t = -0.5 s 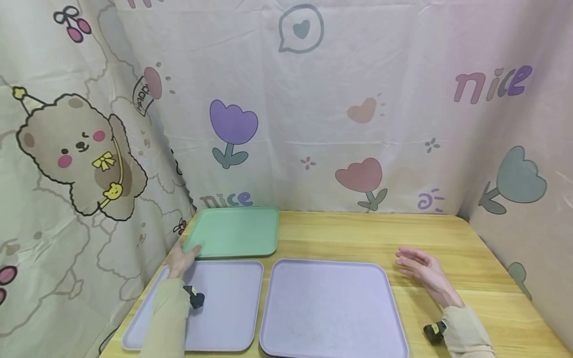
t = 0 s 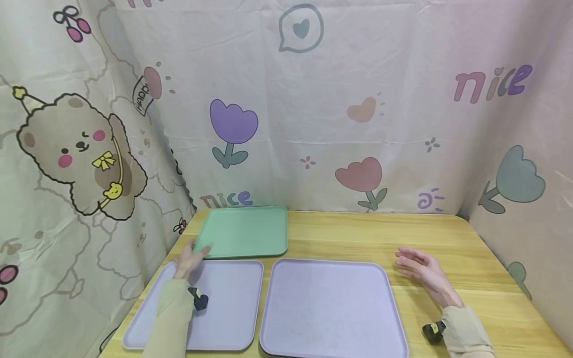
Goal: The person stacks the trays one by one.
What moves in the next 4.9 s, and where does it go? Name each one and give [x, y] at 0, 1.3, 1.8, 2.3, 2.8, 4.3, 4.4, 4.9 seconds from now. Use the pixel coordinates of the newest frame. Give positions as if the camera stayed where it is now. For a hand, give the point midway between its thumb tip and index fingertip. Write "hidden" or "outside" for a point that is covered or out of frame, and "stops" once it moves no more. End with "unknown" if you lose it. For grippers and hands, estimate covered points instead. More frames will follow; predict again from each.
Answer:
mint green tray: [244, 231] [286, 232] [301, 233] [315, 233] [321, 232] stops
left hand: [192, 245] [232, 247] [247, 245] [260, 245] [266, 245] [268, 237] stops

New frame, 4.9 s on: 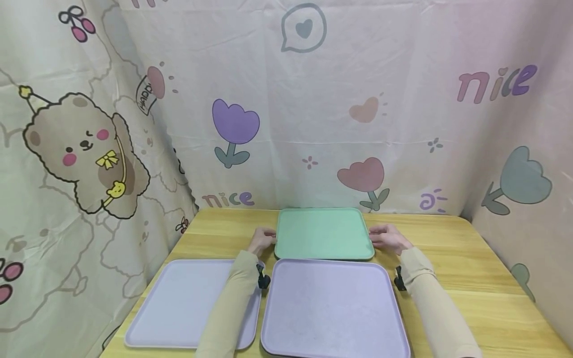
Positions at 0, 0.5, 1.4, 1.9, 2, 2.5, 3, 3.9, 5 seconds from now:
mint green tray: [323, 233] [323, 232] [324, 231] [327, 234] [327, 237] [329, 249] [332, 267] [332, 288] [333, 302]
left hand: [270, 239] [270, 239] [270, 238] [269, 241] [269, 242] [267, 253] [265, 268] [263, 290] [275, 262]
right hand: [367, 237] [367, 238] [369, 236] [374, 239] [376, 241] [380, 257] [386, 275] [389, 296] [379, 271]

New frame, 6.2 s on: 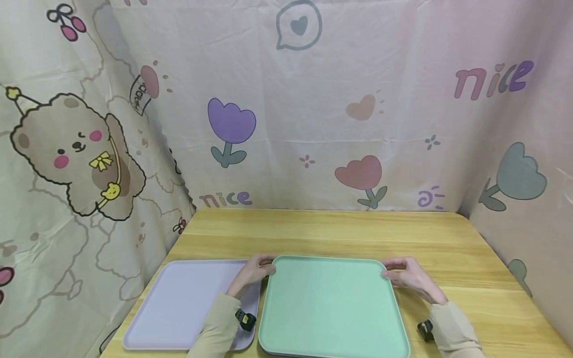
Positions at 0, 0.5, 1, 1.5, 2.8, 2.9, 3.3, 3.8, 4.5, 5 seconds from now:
lavender tray: [199, 302] [199, 302] [199, 302] [200, 302] [213, 277] [213, 277] [213, 277] [213, 277] [222, 258] [236, 246]
left hand: [271, 266] [271, 267] [263, 263] [250, 272] [246, 240] [242, 242] [190, 262] [171, 297] [178, 276] [187, 269]

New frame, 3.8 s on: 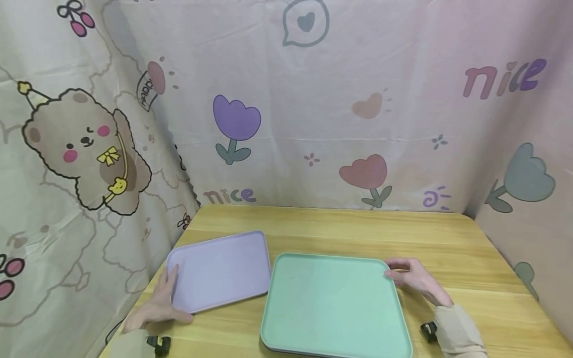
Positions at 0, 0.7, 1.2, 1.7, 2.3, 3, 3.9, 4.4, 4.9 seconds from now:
lavender tray: [217, 272] [226, 254] [240, 243] [263, 237] [289, 234] [317, 231] [329, 230] stops
left hand: [176, 292] [183, 271] [191, 265] [214, 256] [244, 250] [261, 237] [270, 228] [274, 230] [277, 235]
right hand: [382, 273] [382, 273] [382, 272] [381, 273] [381, 273] [379, 264] [374, 228] [370, 229] [368, 229]

